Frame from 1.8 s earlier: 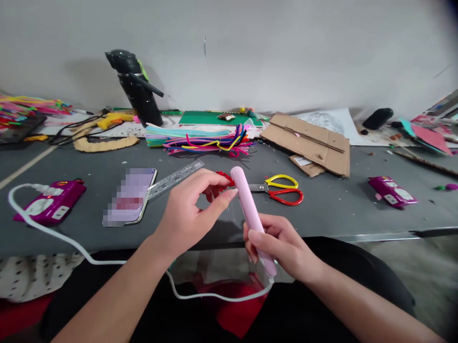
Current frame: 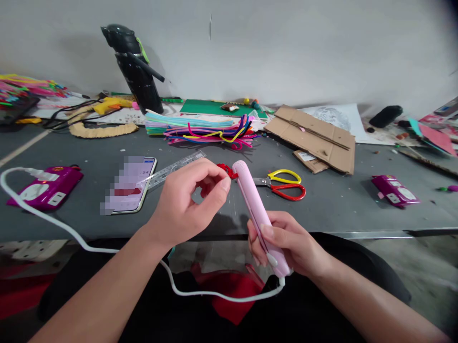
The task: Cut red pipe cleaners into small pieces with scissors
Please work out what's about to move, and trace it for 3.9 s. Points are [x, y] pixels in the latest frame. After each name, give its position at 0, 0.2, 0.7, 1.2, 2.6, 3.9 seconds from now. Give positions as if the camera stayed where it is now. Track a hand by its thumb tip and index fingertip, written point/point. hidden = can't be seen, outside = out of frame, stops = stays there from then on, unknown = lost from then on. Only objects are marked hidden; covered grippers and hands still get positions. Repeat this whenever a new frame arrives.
pink mini hair straightener: [260, 218] [261, 221] [264, 216] [252, 214] [250, 215] [249, 217]
left hand: [228, 184]/[229, 186] [223, 180]/[224, 191] [249, 207]/[230, 222] [252, 195]/[244, 193] [253, 198]/[250, 194] [232, 181]/[231, 189]
right hand: [260, 229]/[253, 241] [265, 231]/[257, 246] [270, 221]/[259, 240] [246, 231]/[247, 236] [247, 233]/[248, 238] [245, 228]/[245, 240]

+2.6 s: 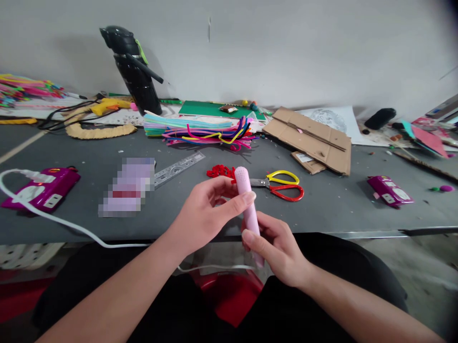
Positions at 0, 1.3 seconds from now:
left hand: [253, 199]/[249, 195] [232, 182]/[230, 190]

